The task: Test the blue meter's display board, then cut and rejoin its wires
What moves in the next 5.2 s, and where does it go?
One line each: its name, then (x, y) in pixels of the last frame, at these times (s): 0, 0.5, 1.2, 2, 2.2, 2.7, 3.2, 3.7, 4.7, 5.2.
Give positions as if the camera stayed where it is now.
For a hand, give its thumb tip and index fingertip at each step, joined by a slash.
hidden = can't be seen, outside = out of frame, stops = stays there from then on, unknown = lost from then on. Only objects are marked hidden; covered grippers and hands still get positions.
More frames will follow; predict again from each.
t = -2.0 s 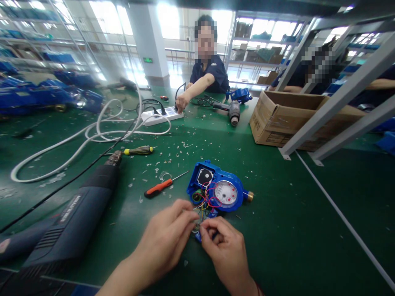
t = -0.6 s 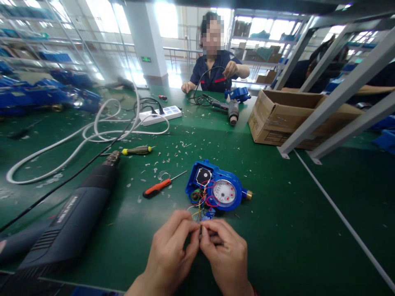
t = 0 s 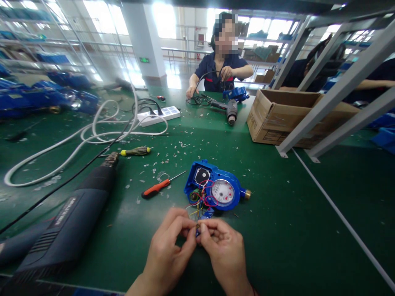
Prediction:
blue display board module: (201, 230) (204, 229) (204, 231) (195, 227) (196, 227) (193, 229) (194, 228) (197, 227) (194, 225) (192, 227)
bunch of thin coloured meter wires: (197, 210) (197, 210) (194, 212) (190, 210) stops
left hand: (192, 227)/(196, 231) (192, 230)/(199, 231) (177, 215)/(179, 207) (184, 219)/(187, 217) (182, 220)/(183, 217) (181, 218)/(181, 216) (178, 217)/(180, 220) (182, 222)/(184, 226) (178, 215)/(180, 220) (185, 224)/(183, 222)
right hand: (202, 226)/(197, 226) (203, 228)/(197, 230) (201, 256)/(206, 274) (191, 227)/(188, 221) (191, 226)/(186, 223) (194, 224)/(188, 224) (193, 226)/(188, 226) (189, 230)/(185, 226) (196, 228)/(194, 239) (195, 225)/(194, 218)

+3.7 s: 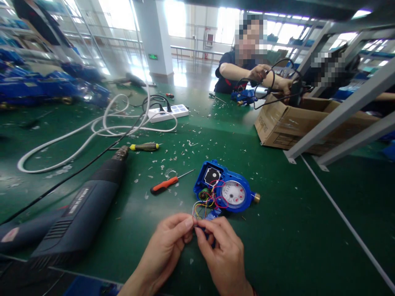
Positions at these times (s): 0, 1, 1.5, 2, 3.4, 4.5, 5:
left hand: (193, 220)/(194, 225) (190, 213)/(190, 218) (195, 223)/(193, 221) (193, 217)/(197, 220) (196, 218)/(196, 221) (196, 222)/(197, 226) (195, 221)/(197, 225)
right hand: (200, 230)/(196, 225) (206, 228)/(204, 238) (205, 225)/(204, 218) (201, 223)/(196, 218) (204, 225)/(201, 224) stops

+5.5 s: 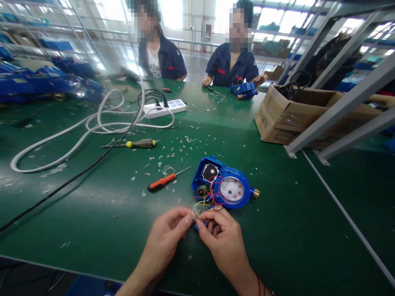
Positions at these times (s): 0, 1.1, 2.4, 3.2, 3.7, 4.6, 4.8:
left hand: (194, 217)/(195, 222) (192, 219)/(190, 224) (190, 208)/(192, 212) (199, 218)/(201, 224) (197, 217)/(199, 221) (195, 220)/(201, 216) (194, 222)/(201, 217)
right hand: (200, 221)/(197, 223) (201, 221)/(198, 223) (205, 219)/(200, 219) (208, 227)/(201, 228) (202, 221)/(199, 218) (206, 223)/(199, 222) (206, 224)/(200, 222)

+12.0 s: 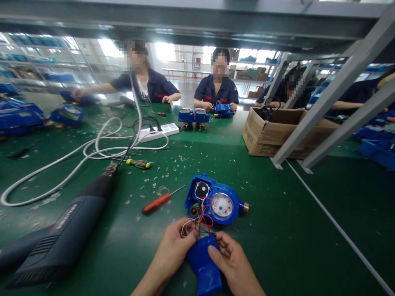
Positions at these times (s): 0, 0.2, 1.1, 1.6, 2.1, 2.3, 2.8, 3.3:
left hand: (202, 228)/(198, 232) (199, 226)/(197, 233) (187, 237)/(189, 227) (198, 220)/(196, 232) (191, 248)/(194, 241) (199, 252)/(206, 241) (196, 255)/(201, 257) (196, 248)/(202, 252)
right hand: (210, 246)/(208, 243) (210, 245)/(208, 242) (208, 245)/(209, 244) (209, 247)/(209, 243) (206, 254)/(207, 245) (205, 256)/(204, 244) (203, 264)/(201, 248) (206, 253)/(200, 240)

